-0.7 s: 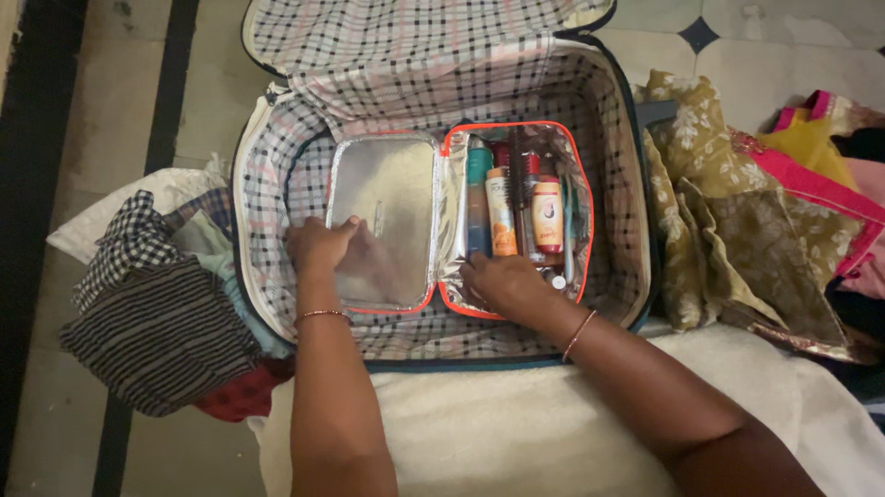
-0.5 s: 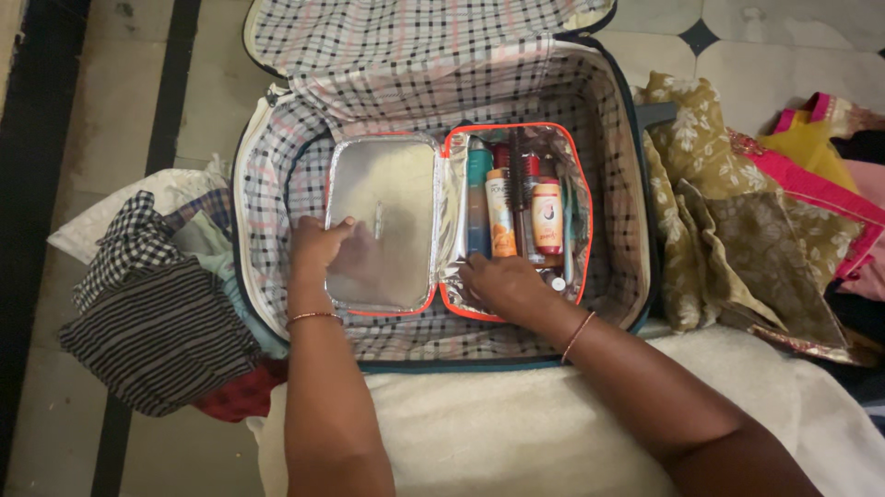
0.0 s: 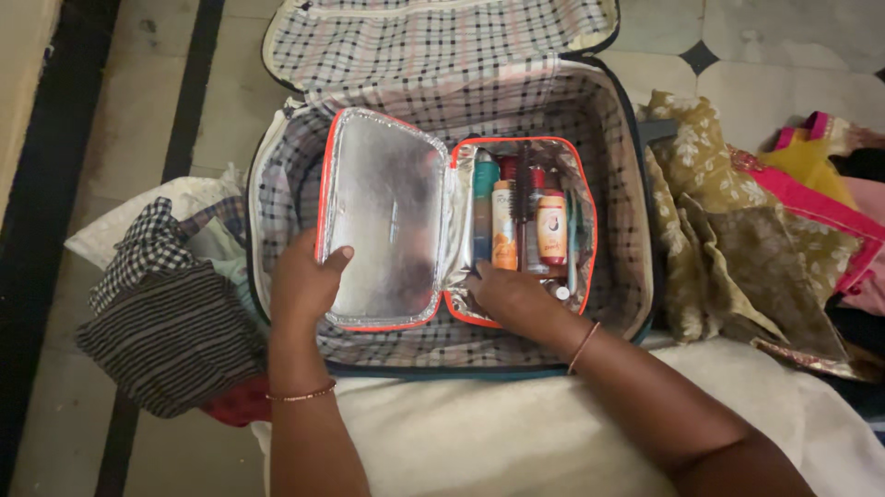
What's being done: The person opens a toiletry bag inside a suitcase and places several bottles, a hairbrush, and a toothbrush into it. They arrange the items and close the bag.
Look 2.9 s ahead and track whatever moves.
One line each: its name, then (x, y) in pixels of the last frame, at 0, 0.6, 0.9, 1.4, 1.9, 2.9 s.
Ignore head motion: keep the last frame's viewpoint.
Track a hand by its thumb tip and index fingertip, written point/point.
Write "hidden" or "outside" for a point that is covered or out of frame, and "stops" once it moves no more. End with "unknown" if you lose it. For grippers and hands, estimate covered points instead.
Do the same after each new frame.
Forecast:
silver-lined toiletry bag with orange trim: (459, 228) (466, 223) (485, 226) (463, 223) (465, 223) (486, 235)
left hand: (350, 245)/(337, 229) (372, 234)/(367, 242) (400, 238)/(393, 242) (366, 228)/(361, 239) (382, 246)/(383, 245) (415, 255)/(406, 258)
right hand: (482, 295)/(482, 286) (479, 302)/(479, 295) (477, 305)/(478, 299) (529, 257)/(541, 192) (513, 288)/(510, 217) (577, 214)/(581, 189)

